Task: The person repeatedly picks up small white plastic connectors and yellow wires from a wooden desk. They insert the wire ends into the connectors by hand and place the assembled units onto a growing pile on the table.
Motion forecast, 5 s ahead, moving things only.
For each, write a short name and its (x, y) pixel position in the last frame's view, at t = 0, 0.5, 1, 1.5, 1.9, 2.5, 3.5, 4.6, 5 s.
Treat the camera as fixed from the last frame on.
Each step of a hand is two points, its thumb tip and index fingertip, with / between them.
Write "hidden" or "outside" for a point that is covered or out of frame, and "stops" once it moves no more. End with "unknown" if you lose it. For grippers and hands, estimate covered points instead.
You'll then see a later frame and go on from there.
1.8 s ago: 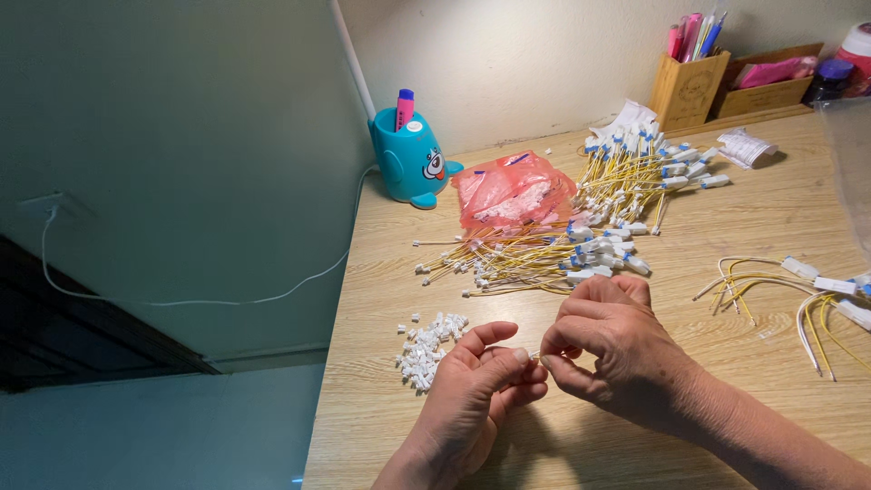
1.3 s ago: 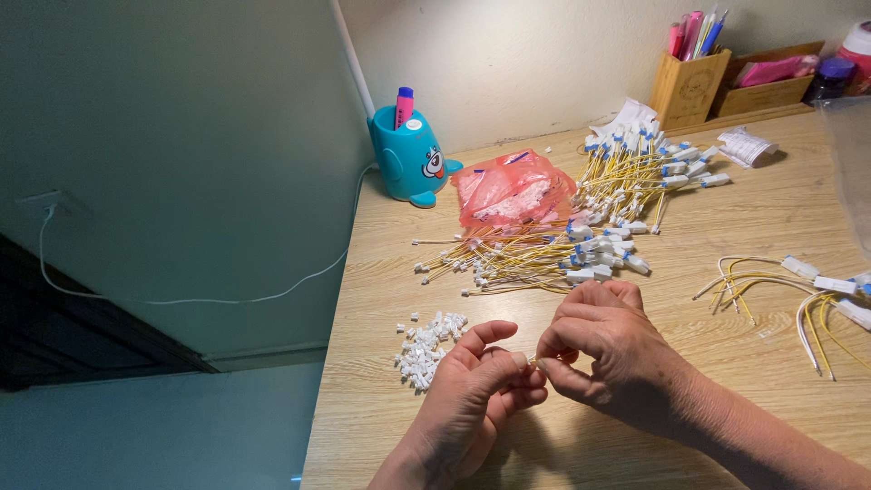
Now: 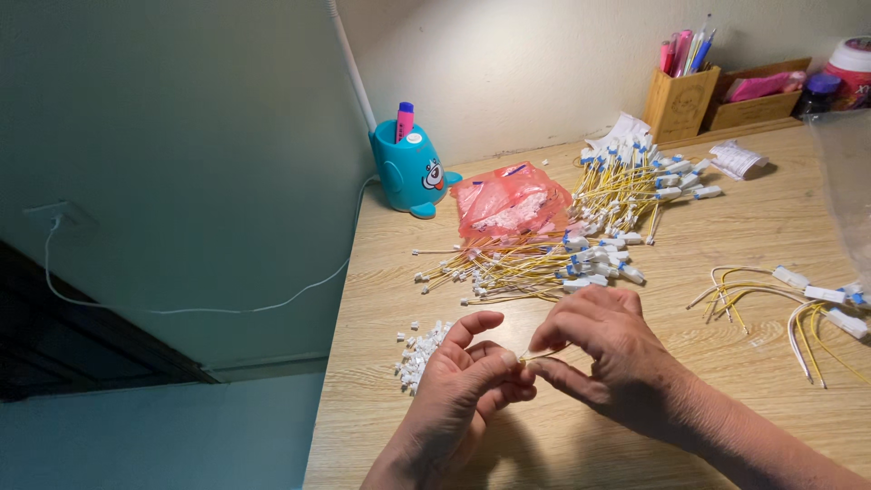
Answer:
yellow-white wire pair with blue-white plug: (561, 348) (533, 308) (545, 311) (542, 304) (543, 310) (546, 310) (530, 304) stops
yellow-white wire pair with blue-white plug: (751, 286) (751, 286) (751, 286) (751, 286) (751, 286) (751, 286) (752, 280) (532, 347) (555, 362)
small white plastic connector: (521, 359) (467, 326) (476, 332) (473, 332) (476, 330) (480, 331) (467, 316) stops
left hand: (515, 358)/(500, 320) (458, 327)/(467, 314) (468, 335)/(471, 322) (465, 333)/(470, 321) (470, 331)/(476, 319) (474, 329)/(460, 311) (464, 324)/(452, 298) (470, 335)/(510, 321) (531, 381)/(531, 380)
right hand: (528, 368)/(538, 355) (581, 315)/(562, 320) (603, 276)/(593, 299) (613, 293)/(588, 290) (603, 271)/(601, 302) (608, 270)/(611, 301) (715, 214)/(707, 213) (573, 353)/(564, 325) (585, 357)/(584, 340)

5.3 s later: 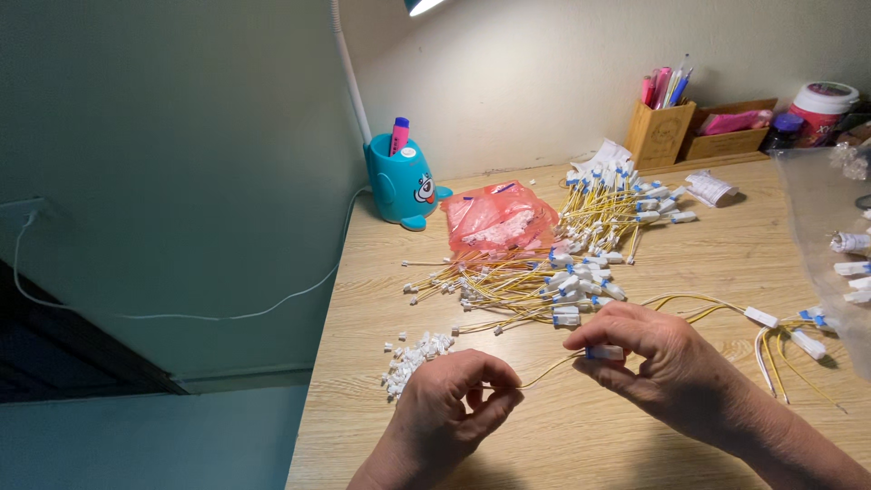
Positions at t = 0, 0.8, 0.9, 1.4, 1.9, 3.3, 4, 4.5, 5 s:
yellow-white wire pair with blue-white plug: (547, 370) (549, 366) (550, 369) (545, 368) (538, 370) (539, 386) (554, 372) (558, 378) (562, 385)
small white plastic connector: hidden hidden hidden hidden hidden (429, 345) (471, 357) (502, 365) (501, 370)
left hand: (518, 394)/(516, 394) (476, 362)/(502, 351) (477, 361)/(500, 355) (486, 365)/(493, 362) (477, 361)/(484, 375) (429, 351)/(429, 340) (458, 360)/(468, 367) (505, 374)/(498, 366) (500, 377)/(499, 352)
right hand: (577, 365)/(570, 351) (605, 374)/(592, 334) (603, 379)/(591, 331) (600, 371)/(590, 332) (596, 367)/(591, 351) (520, 381)/(523, 388) (521, 376)/(526, 392) (530, 373)/(534, 385) (536, 371)/(534, 381)

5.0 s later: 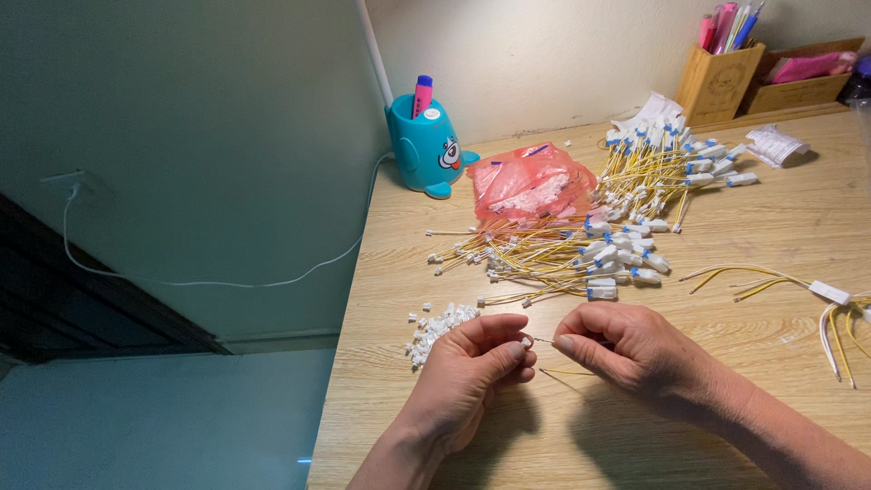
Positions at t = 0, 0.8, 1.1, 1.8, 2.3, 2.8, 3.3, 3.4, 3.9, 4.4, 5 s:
yellow-white wire pair with blue-white plug: (592, 357) (597, 362) (598, 362) (598, 370) (610, 357) (584, 370) (598, 350) stops
small white plastic connector: (527, 340) (538, 356) (542, 363) (549, 371) (533, 353) (529, 346) (534, 348) (531, 344) (538, 348) stops
left hand: (526, 347)/(525, 321) (534, 358)/(522, 326) (539, 363)/(527, 330) (545, 370)/(531, 335) (532, 350)/(510, 321) (526, 345)/(504, 316) (531, 348)/(515, 321) (527, 347)/(512, 322) (537, 349)/(521, 327) stops
right hand: (564, 342)/(562, 352) (564, 356)/(576, 366) (567, 359)/(580, 369) (563, 368)/(576, 377) (558, 378)/(552, 354) (554, 383)/(554, 381) (563, 357)/(567, 358) (567, 355)/(570, 356) (556, 361)/(562, 359) (565, 345)/(577, 354) (564, 350)/(573, 353)

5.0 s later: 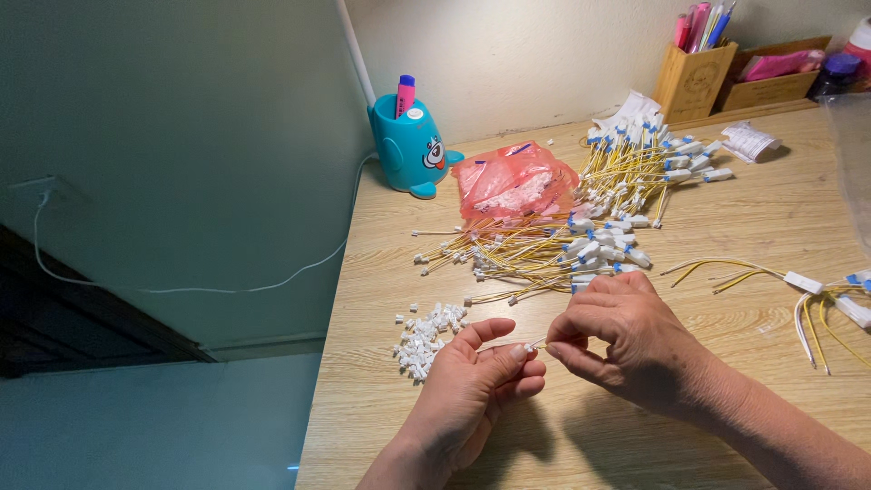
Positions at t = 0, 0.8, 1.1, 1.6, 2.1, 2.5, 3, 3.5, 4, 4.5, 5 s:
yellow-white wire pair with blue-white plug: (588, 346) (592, 352) (593, 355) (593, 358) (594, 358) (593, 361) (591, 363) (594, 351) (588, 360) (561, 314) (557, 313)
small white plastic connector: (529, 348) (534, 353) (535, 358) (536, 361) (537, 364) (538, 366) (537, 364) (533, 356) (533, 361) (501, 334) (486, 330)
left hand: (526, 351)/(508, 327) (530, 353)/(511, 328) (532, 355)/(514, 330) (532, 358)/(517, 330) (534, 361)/(519, 335) (535, 363)/(518, 333) (535, 358)/(514, 332) (530, 354)/(502, 324) (533, 361)/(505, 332) (501, 335)/(488, 312) (485, 330)/(470, 303)
right hand: (549, 347)/(558, 349) (547, 353)/(564, 360) (548, 354)/(566, 361) (556, 357)/(569, 369) (558, 360)/(570, 369) (554, 364)/(569, 376) (546, 353)/(566, 368) (546, 357)/(555, 364) (539, 362)/(553, 367) (548, 356)/(547, 309) (597, 317)/(576, 311)

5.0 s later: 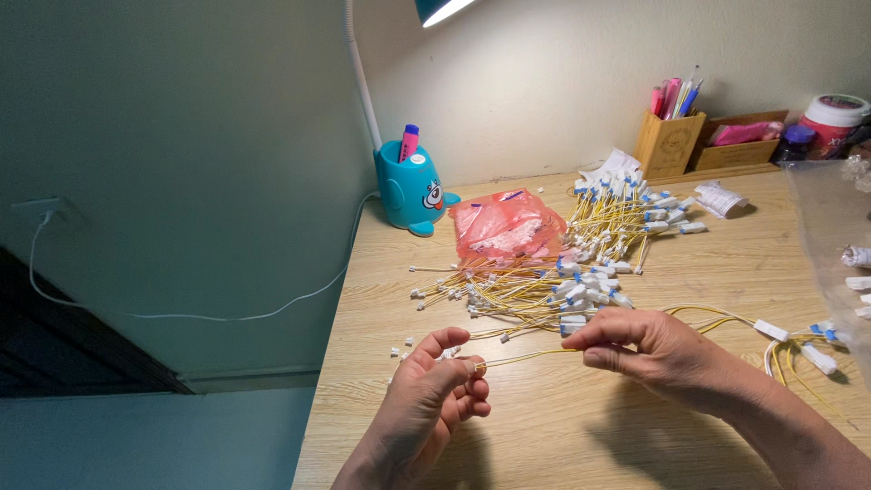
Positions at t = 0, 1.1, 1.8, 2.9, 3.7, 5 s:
yellow-white wire pair with blue-white plug: (547, 353) (544, 343) (534, 314) (534, 314) hidden hidden
yellow-white wire pair with blue-white plug: (710, 309) (710, 309) (722, 314) (560, 367) (549, 360) (548, 390)
left hand: (480, 366)/(465, 340) (483, 363)/(464, 333) (464, 359)/(453, 332) (529, 379)/(540, 395) (481, 358)/(489, 340) (496, 372)/(496, 379)
right hand: (585, 358)/(565, 351) (593, 348)/(581, 300) (691, 279)/(686, 272) (593, 365)/(593, 342) (600, 374)/(593, 325) (600, 393)/(585, 353)

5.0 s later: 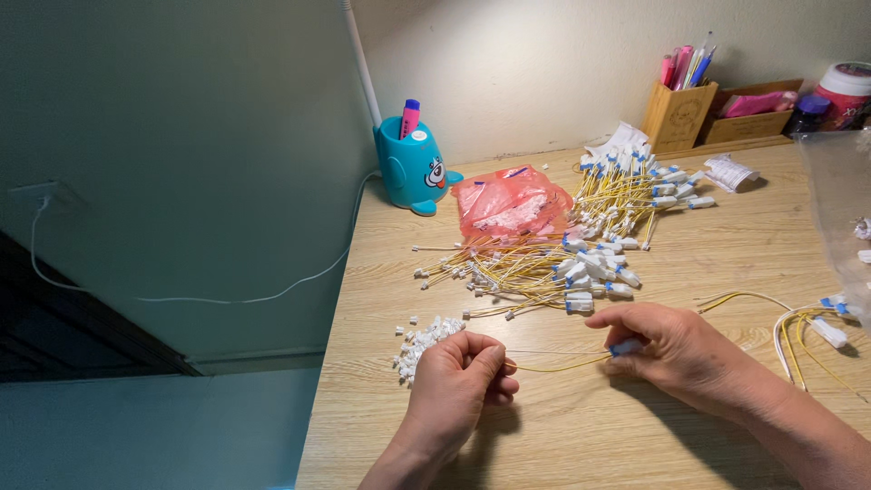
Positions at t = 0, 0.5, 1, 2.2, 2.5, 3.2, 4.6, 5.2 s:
yellow-white wire pair with blue-white plug: (555, 365) (563, 360) (564, 360) (563, 363) (564, 362) (569, 360) stops
small white plastic connector: hidden hidden hidden hidden (463, 334) (505, 344) (521, 356) (527, 360)
left hand: (503, 348)/(503, 355) (519, 356)/(519, 360) (516, 385)/(499, 355) (467, 333)/(466, 315) (461, 336)/(462, 325) (506, 343)/(508, 342) (519, 356)/(506, 343) (528, 362)/(514, 347)
right hand: (607, 368)/(592, 328) (527, 361)/(529, 368) (535, 355)/(540, 366) (531, 367)/(535, 375) (531, 363)/(539, 376) (535, 353)/(542, 373) (537, 357)/(548, 369) (535, 362)/(545, 373)

